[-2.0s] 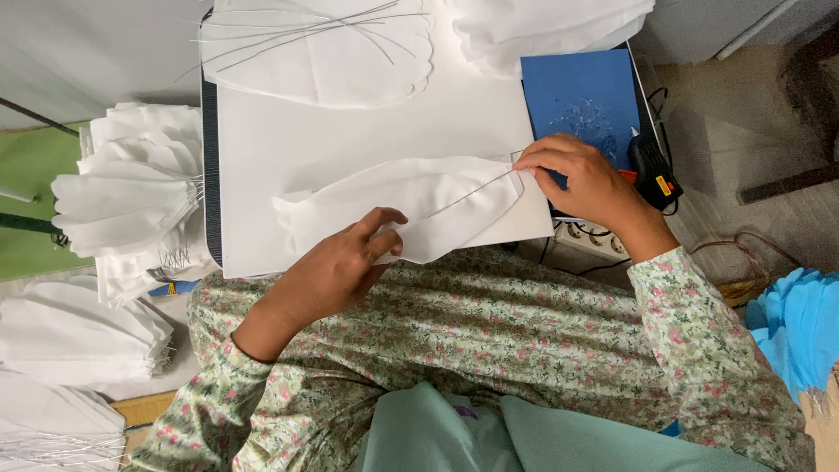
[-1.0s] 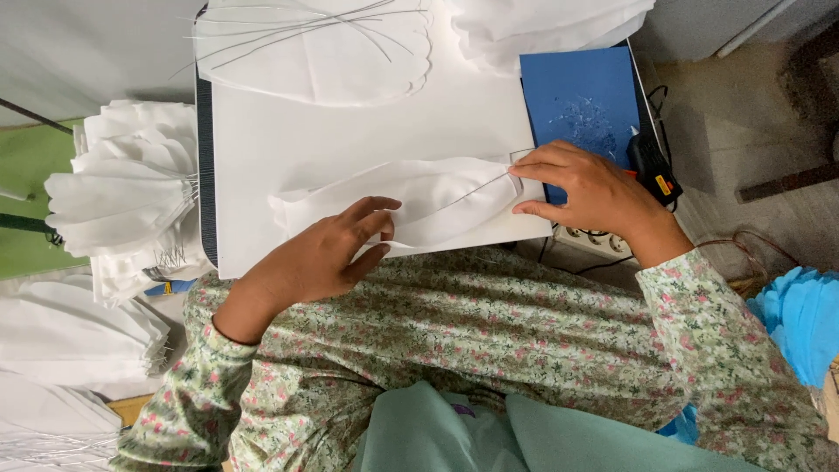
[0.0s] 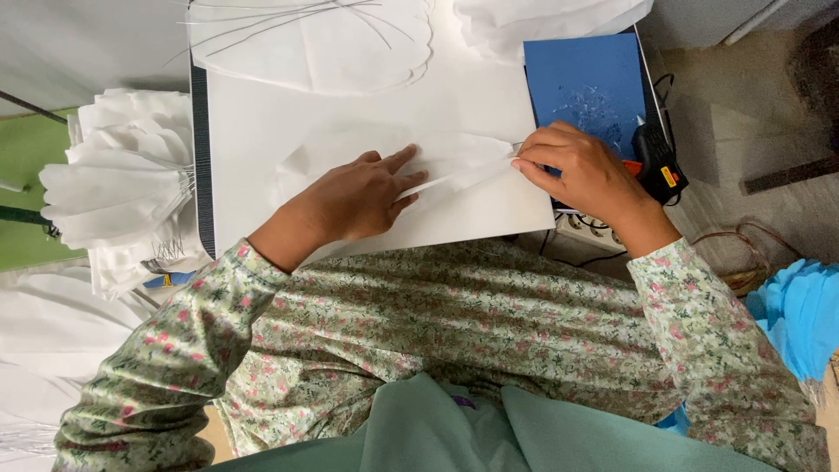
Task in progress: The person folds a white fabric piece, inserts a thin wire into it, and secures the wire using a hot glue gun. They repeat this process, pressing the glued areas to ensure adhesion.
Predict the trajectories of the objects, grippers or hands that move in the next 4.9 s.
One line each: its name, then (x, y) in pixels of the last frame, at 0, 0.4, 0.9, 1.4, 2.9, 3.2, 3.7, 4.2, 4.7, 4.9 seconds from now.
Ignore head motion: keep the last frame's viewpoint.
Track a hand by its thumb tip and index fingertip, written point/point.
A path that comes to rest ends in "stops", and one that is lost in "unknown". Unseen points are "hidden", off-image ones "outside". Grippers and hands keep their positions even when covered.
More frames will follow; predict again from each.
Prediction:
left hand: (408, 196)/(420, 178) (455, 239)/(461, 216) (454, 281)/(433, 187) (380, 190)/(380, 157) (481, 243)/(459, 172) (484, 253)/(457, 172) (481, 261)/(449, 169) (448, 256)/(395, 170) (447, 253)/(390, 171) (448, 248)/(392, 170)
right hand: (521, 162)/(526, 171) (519, 152)/(524, 162) (516, 142)/(529, 158) (513, 142)/(529, 153) (517, 145)/(532, 152) (535, 143)/(542, 137) (476, 194)/(468, 174) (467, 206)/(457, 182) (483, 197)/(486, 171) (497, 187)/(496, 164)

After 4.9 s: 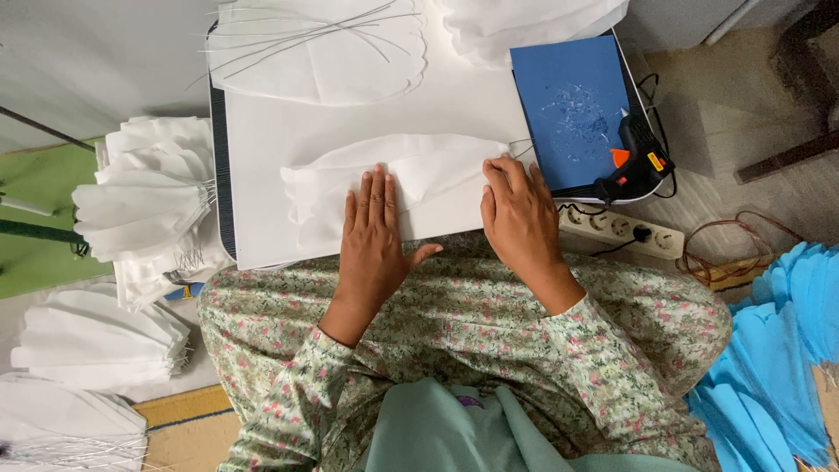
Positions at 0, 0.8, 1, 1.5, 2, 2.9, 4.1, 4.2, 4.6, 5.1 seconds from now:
white fabric petal: (396, 182) (394, 173) (393, 174) (390, 174) (389, 164) (392, 163) (390, 169) stops
left hand: (445, 247)/(388, 175) (482, 253)/(452, 176) (483, 252)/(451, 176) (485, 253)/(449, 179) (490, 256)/(455, 178) (487, 250)/(468, 175) (428, 267)/(397, 197) (430, 267)/(399, 196) (412, 263)/(378, 201) (407, 257)/(368, 194)
right hand: (487, 186)/(485, 164) (506, 173)/(520, 164) (542, 165)/(549, 166) (531, 125)/(536, 106) (454, 122)/(457, 126) (498, 136)/(499, 138) (478, 192)/(481, 174) (446, 210)/(441, 191) (432, 214)/(421, 201) (440, 220)/(417, 197)

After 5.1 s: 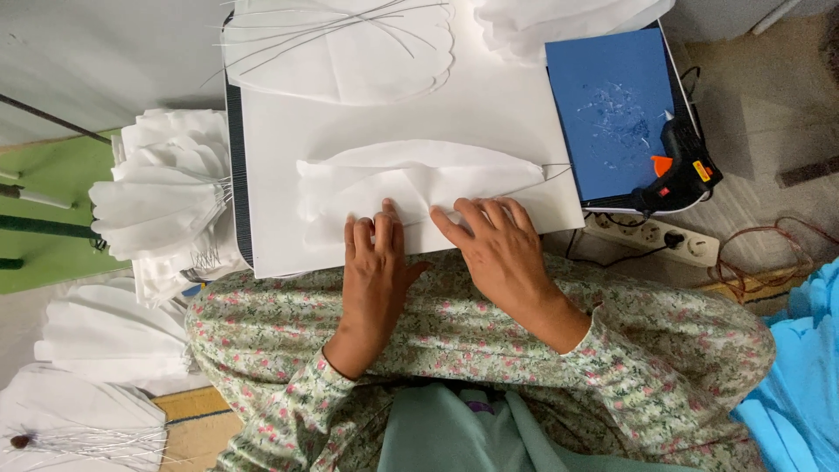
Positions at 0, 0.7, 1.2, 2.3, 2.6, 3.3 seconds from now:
left hand: (427, 269)/(387, 205) (470, 284)/(450, 201) (484, 283)/(441, 200) (448, 268)/(380, 193) (440, 270)/(374, 193) (425, 281)/(395, 218)
right hand: (462, 234)/(438, 209) (463, 234)/(455, 205) (499, 222)/(511, 189) (502, 219)/(508, 183) (500, 217)/(509, 182) (427, 244)/(423, 215)

